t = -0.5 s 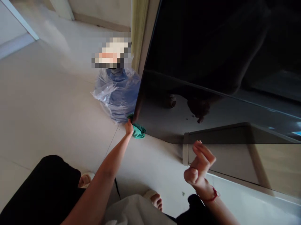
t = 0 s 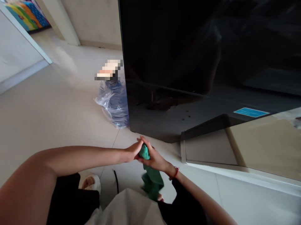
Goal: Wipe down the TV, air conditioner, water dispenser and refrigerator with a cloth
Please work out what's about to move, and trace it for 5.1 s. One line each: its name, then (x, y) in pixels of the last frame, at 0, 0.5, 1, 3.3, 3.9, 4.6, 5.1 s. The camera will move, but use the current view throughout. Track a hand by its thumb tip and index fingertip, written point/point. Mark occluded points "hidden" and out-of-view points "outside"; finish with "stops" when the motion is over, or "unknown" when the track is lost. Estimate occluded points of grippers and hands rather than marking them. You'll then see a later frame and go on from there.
green cleaning cloth: (150, 172) (282, 105) (137, 88) hidden hidden hidden hidden
left hand: (144, 138)/(151, 151) (113, 189)/(122, 196) (102, 153)/(115, 169) (121, 130)/(125, 128) (117, 132)/(122, 130) (120, 134)/(124, 131) (118, 133)/(123, 131)
right hand: (138, 159)/(139, 137) (267, 102)/outside (111, 87)/(99, 82) unknown

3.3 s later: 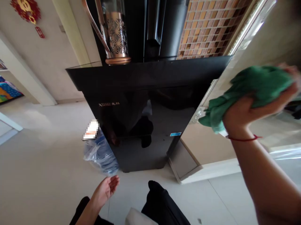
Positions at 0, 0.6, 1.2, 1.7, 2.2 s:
green cleaning cloth: (249, 91) (93, 76) (223, 90) (200, 89) (109, 116)
left hand: (114, 178)/(117, 174) (111, 182)/(115, 177) (114, 182)/(117, 177) (112, 182)/(116, 177) (108, 179)/(115, 175)
right hand: (273, 87)/(263, 66) (61, 92)/(48, 80) (213, 91)/(209, 76) (176, 102)/(200, 79) (103, 128)/(88, 116)

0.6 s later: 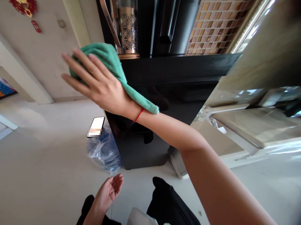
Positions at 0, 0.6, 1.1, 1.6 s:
green cleaning cloth: (107, 70) (228, 87) (209, 86) (118, 112)
right hand: (78, 84)/(61, 72) (218, 88)/(215, 74) (184, 98)/(208, 76) (112, 123)/(97, 111)

